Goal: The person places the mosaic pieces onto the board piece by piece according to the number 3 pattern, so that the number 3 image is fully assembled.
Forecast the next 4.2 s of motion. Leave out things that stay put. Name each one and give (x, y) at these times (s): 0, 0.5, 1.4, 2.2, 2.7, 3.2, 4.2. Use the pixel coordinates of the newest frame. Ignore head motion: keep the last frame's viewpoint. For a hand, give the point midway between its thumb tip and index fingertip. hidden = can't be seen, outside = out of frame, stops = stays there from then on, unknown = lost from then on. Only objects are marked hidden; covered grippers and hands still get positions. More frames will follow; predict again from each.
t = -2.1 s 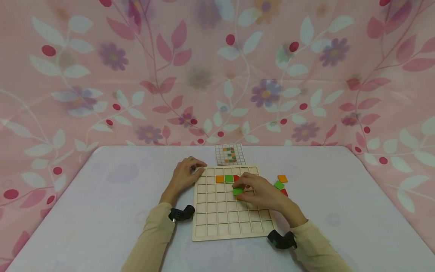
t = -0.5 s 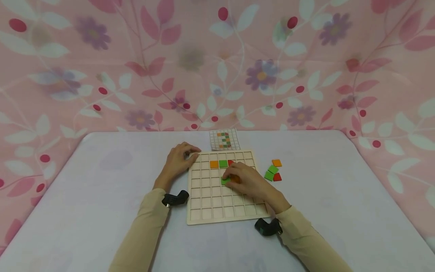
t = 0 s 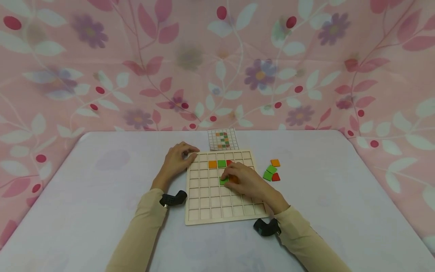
right hand: (221, 184) (222, 184) (237, 174) (265, 166) (272, 169) (272, 171) (271, 166)

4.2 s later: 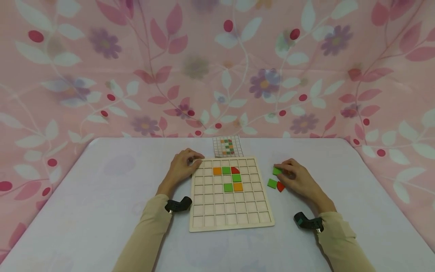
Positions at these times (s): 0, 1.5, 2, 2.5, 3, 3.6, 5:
green square tile: (277, 172) (255, 181) (248, 186) (244, 192) (242, 195) stops
right hand: (276, 173) (252, 185) (246, 190) (241, 195) (239, 198) stops

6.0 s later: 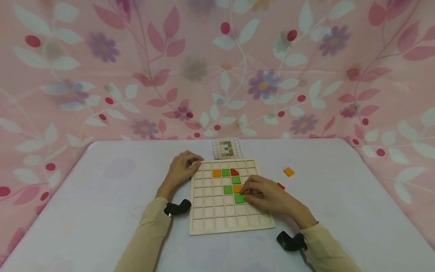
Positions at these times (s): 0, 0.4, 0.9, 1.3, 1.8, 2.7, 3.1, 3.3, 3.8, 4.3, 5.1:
red quarter-circle tile: (281, 187) (280, 186) (280, 186) (280, 186) (281, 187) (282, 188) (282, 188) (282, 188) (282, 187) (278, 189) (269, 194)
right hand: (242, 199) (251, 193) (267, 191) (275, 191) (278, 191) (282, 191) (282, 191) (282, 191) (281, 190) (278, 192) (268, 196)

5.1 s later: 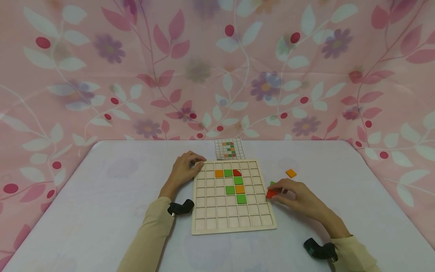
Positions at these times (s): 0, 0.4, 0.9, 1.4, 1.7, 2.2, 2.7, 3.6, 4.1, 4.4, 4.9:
red quarter-circle tile: (271, 194) (267, 196) (261, 199) (254, 201) (251, 203) (245, 206) (244, 207) stops
right hand: (270, 197) (265, 198) (260, 201) (252, 203) (249, 205) (243, 209) stops

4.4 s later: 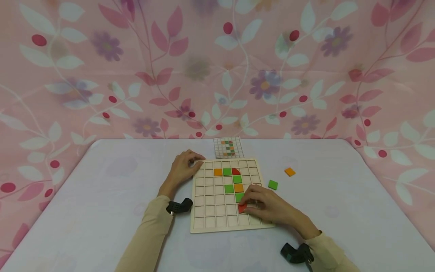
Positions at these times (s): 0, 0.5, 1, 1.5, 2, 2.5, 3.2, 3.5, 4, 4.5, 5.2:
right hand: (241, 211) (241, 209) (241, 207) (241, 206) (241, 206) (244, 203) (256, 190) (268, 183) stops

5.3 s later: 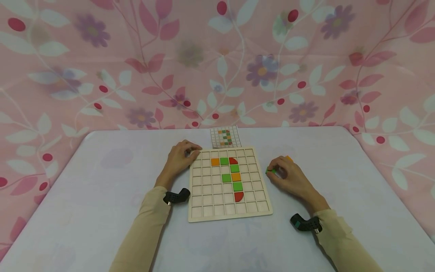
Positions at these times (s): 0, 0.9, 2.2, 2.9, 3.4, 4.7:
green square tile: (271, 171) (262, 171) (245, 186) (238, 189) (234, 191) (229, 194)
right hand: (268, 174) (260, 175) (242, 190) (236, 194) (232, 196) (227, 201)

